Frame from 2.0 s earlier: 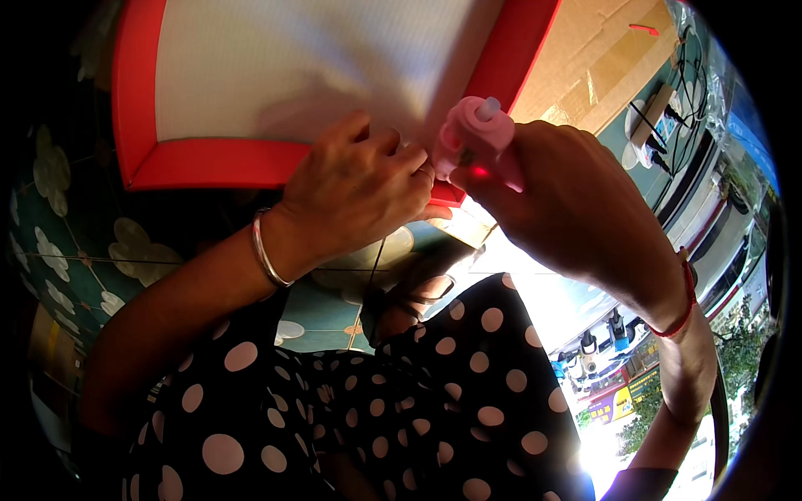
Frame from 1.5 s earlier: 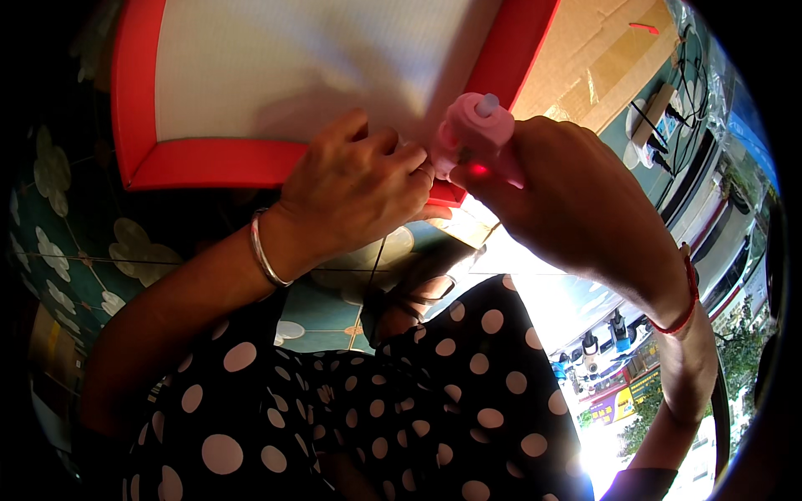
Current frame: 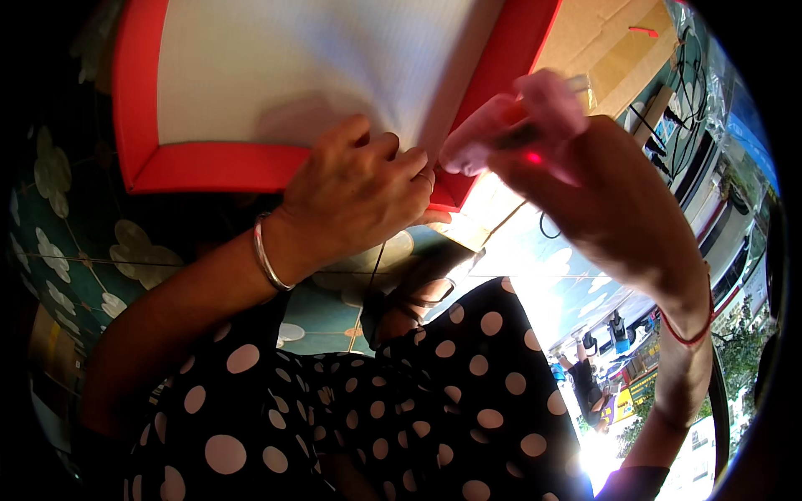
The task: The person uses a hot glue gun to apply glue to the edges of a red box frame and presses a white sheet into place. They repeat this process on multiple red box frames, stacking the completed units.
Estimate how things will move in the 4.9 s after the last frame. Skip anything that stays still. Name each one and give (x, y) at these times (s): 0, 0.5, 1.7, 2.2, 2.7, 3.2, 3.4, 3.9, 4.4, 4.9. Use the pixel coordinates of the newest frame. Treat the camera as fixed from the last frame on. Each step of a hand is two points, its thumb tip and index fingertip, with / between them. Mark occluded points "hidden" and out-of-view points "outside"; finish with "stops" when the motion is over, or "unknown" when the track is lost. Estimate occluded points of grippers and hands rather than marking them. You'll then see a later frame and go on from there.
pink hot glue gun: (520, 125) (557, 199) (612, 151) (675, 135) (611, 96) (538, 138) (539, 149) (554, 151) (558, 149) (607, 203)
red box with white inside: (323, 73) (326, 56) (331, 11) (380, 42) (350, 24) outside (410, 4) outside outside outside
left hand: (424, 220)/(403, 174) (419, 212)/(395, 181) (424, 209)/(426, 186) (368, 248)/(372, 246) (270, 225)/(324, 225) (420, 208)/(473, 185) (342, 180)/(376, 158) (262, 183)/(252, 168) (420, 142)/(446, 73) (495, 95)/(501, 86)
right hand: (499, 166)/(503, 152) (534, 236)/(518, 193) (564, 168)/(562, 149) (640, 125)/(648, 113) (575, 95)/(587, 68) (506, 159)/(501, 127) (511, 162)/(507, 131) (527, 171)/(538, 139) (529, 159)/(545, 108) (580, 198)/(574, 183)

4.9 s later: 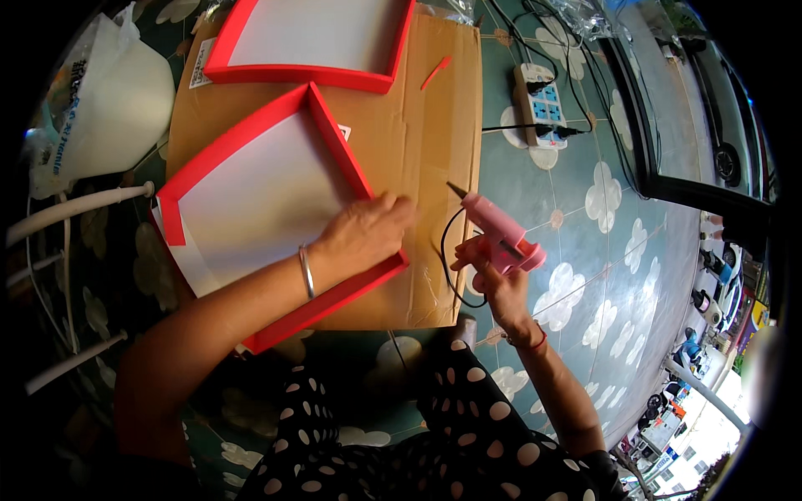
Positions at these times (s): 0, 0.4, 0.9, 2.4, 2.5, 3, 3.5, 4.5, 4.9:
pink hot glue gun: (501, 233) (459, 263) (373, 276) (374, 258) (372, 257) (375, 258) (372, 259) (374, 260) (367, 255)
red box with white inside: (273, 213) (369, 309) (351, 316) stops
left hand: (384, 230)/(385, 221) (374, 211)/(373, 197) (339, 215)/(350, 191) (342, 216)/(343, 195) stops
right hand: (471, 251)/(467, 242) (440, 291)/(448, 263) (383, 297)/(387, 261) (395, 261)/(397, 254) (393, 261)/(397, 253) (391, 262)/(391, 250) (390, 260)/(394, 253) (386, 268)/(390, 252) (386, 261)/(387, 246)

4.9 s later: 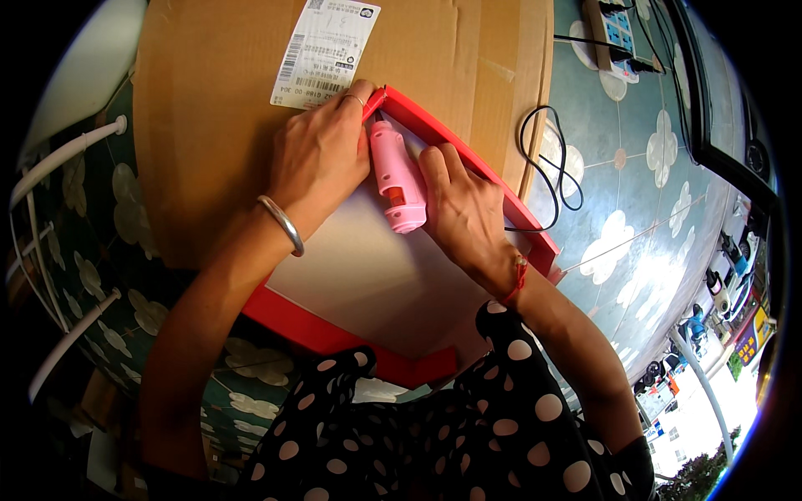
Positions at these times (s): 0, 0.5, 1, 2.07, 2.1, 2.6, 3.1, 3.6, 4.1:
pink hot glue gun: (396, 175) (451, 209) (688, 77) (440, 33) stops
red box with white inside: (382, 256) (380, 253) (397, 226) (299, 211) (297, 212) (308, 206) (312, 211) (328, 240) (334, 242)
left hand: (360, 123)/(365, 90) (356, 126)/(364, 92) (327, 120)/(330, 77) (188, 170)/(161, 145) (190, 169)/(162, 144) (224, 114)/(213, 83) (227, 131)/(214, 102) (298, 107)/(299, 80) (304, 108)/(308, 92)
right hand: (424, 183)/(426, 163) (464, 231)/(468, 193) (616, 88)/(598, 59) (379, 124)/(417, 77) (374, 117)/(417, 68) (435, 140)/(445, 118) (443, 130)/(439, 114) (404, 151)/(402, 132) (337, 79)/(336, 72)

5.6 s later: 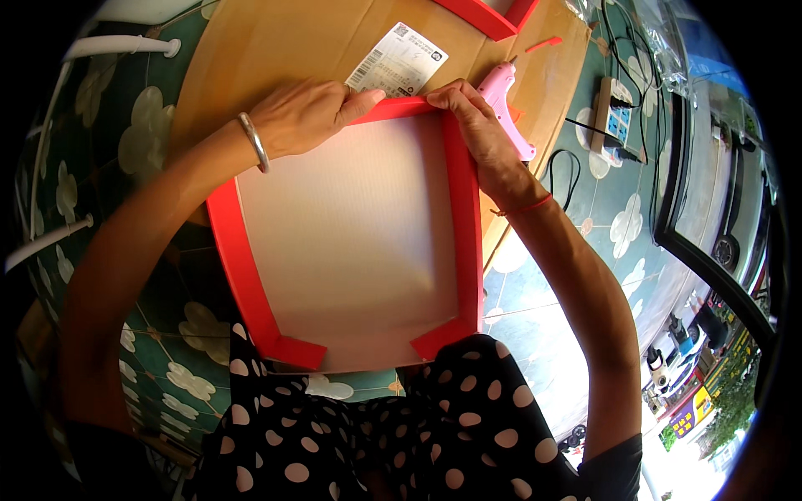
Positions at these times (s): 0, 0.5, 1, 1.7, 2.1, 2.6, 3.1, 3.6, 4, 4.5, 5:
red box with white inside: (351, 232) (352, 235) (348, 251) (349, 257) (345, 259) (347, 262) (346, 259) (349, 249) (344, 246) stops
left hand: (375, 101)/(319, 117) (275, 134)/(294, 104) (261, 128)/(283, 103) (273, 127)/(288, 98) (411, 132)/(422, 109) (424, 135)/(439, 122) (427, 146)/(440, 132) (429, 146)/(439, 137) (261, 137)/(271, 118) (261, 137)/(261, 120) (233, 127)/(245, 115)
right hand: (438, 95)/(433, 105) (473, 97)/(454, 108) (490, 107)/(458, 108) (484, 106)/(456, 110) (475, 108)/(451, 117) (483, 107)/(448, 119) (473, 131)/(449, 131) (474, 135)/(454, 141) (467, 145)/(457, 144) (462, 142)/(452, 143) (463, 140)/(452, 143)

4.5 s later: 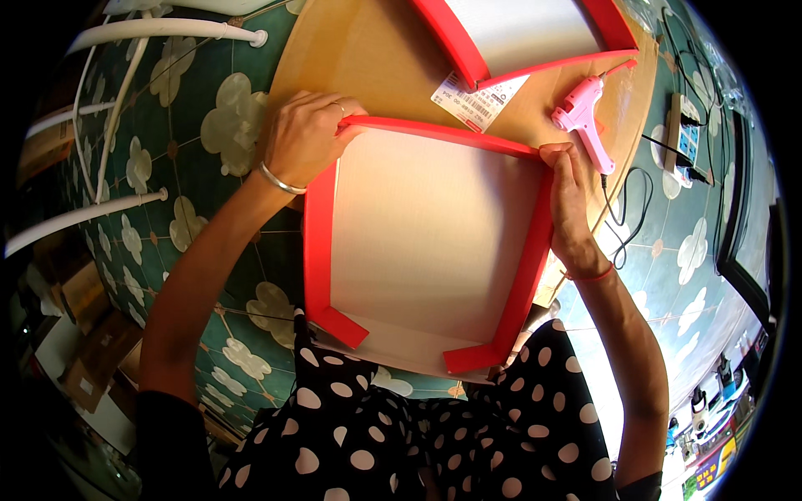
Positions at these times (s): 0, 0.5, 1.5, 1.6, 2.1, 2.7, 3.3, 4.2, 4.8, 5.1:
red box with white inside: (429, 240) (430, 238) (431, 237) (433, 238) (432, 236) (424, 226) (452, 208) (554, 142) (510, 172) (500, 168)
left hand: (357, 128)/(357, 112) (329, 116)/(341, 106) (347, 122)/(342, 108) (374, 128)/(376, 110) (490, 147)/(491, 129) (276, 109)/(287, 110) (292, 287)/(328, 264) (384, 263)/(385, 264) (365, 295)/(374, 297) (361, 252)/(379, 225)
right hand: (550, 151)/(540, 152) (552, 149)/(541, 151) (550, 142)/(541, 145) (553, 141)/(543, 144) (547, 143)/(538, 144) (549, 144)/(542, 145) (595, 168)/(585, 166) (713, 167)/(687, 147) (664, 185)/(647, 186) (652, 174)/(640, 175)

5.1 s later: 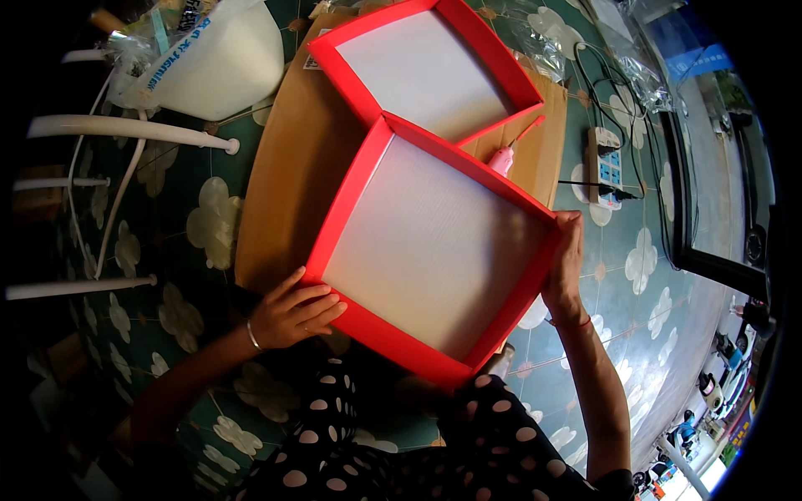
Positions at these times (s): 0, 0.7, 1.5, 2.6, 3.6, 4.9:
red box with white inside: (430, 248) (429, 255) (430, 253) (424, 242) (398, 253) (393, 280)
left hand: (330, 330)/(341, 307) (335, 317)/(338, 302) (332, 321)/(336, 310) (416, 362)/(423, 355) (366, 368)/(368, 366) (311, 192)/(306, 176)
right hand: (565, 216)/(556, 221) (573, 252)/(563, 251) (576, 254)/(567, 251) (561, 239)/(554, 237) (527, 284)/(519, 274) (473, 322)/(479, 294)

